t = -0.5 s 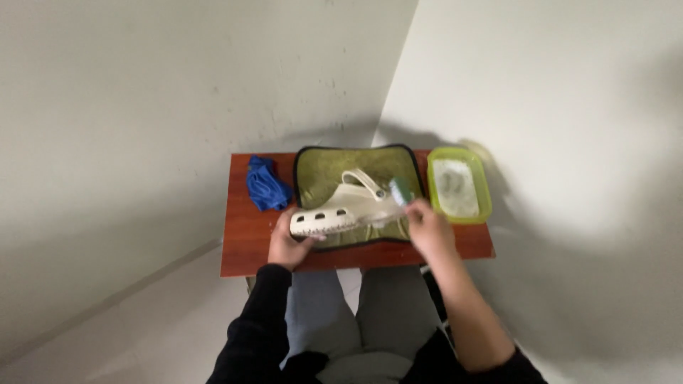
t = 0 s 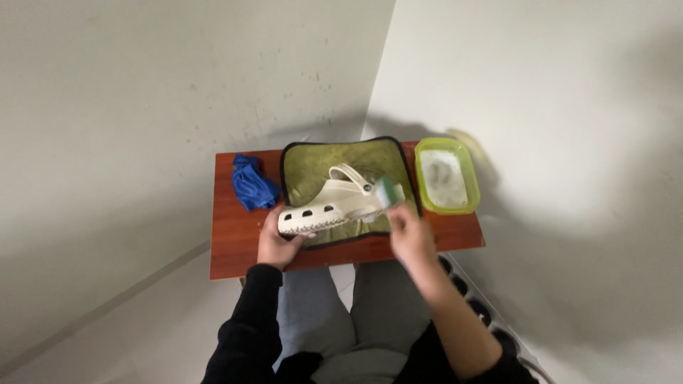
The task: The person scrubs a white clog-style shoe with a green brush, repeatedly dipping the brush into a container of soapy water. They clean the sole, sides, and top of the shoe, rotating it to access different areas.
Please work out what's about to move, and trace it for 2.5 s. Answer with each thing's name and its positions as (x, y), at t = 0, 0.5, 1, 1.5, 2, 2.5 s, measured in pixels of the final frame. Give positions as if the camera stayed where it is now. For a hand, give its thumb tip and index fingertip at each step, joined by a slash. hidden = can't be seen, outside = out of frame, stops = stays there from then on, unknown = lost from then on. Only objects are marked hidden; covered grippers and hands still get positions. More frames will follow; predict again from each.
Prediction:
green scrub brush: (386, 194) (408, 194) (385, 199) (361, 193) (336, 200) (338, 206)
right hand: (392, 217)/(389, 215) (412, 213)/(409, 214) (389, 223)/(388, 223) (362, 219)/(358, 215) (343, 226)/(340, 218) (344, 236)/(342, 230)

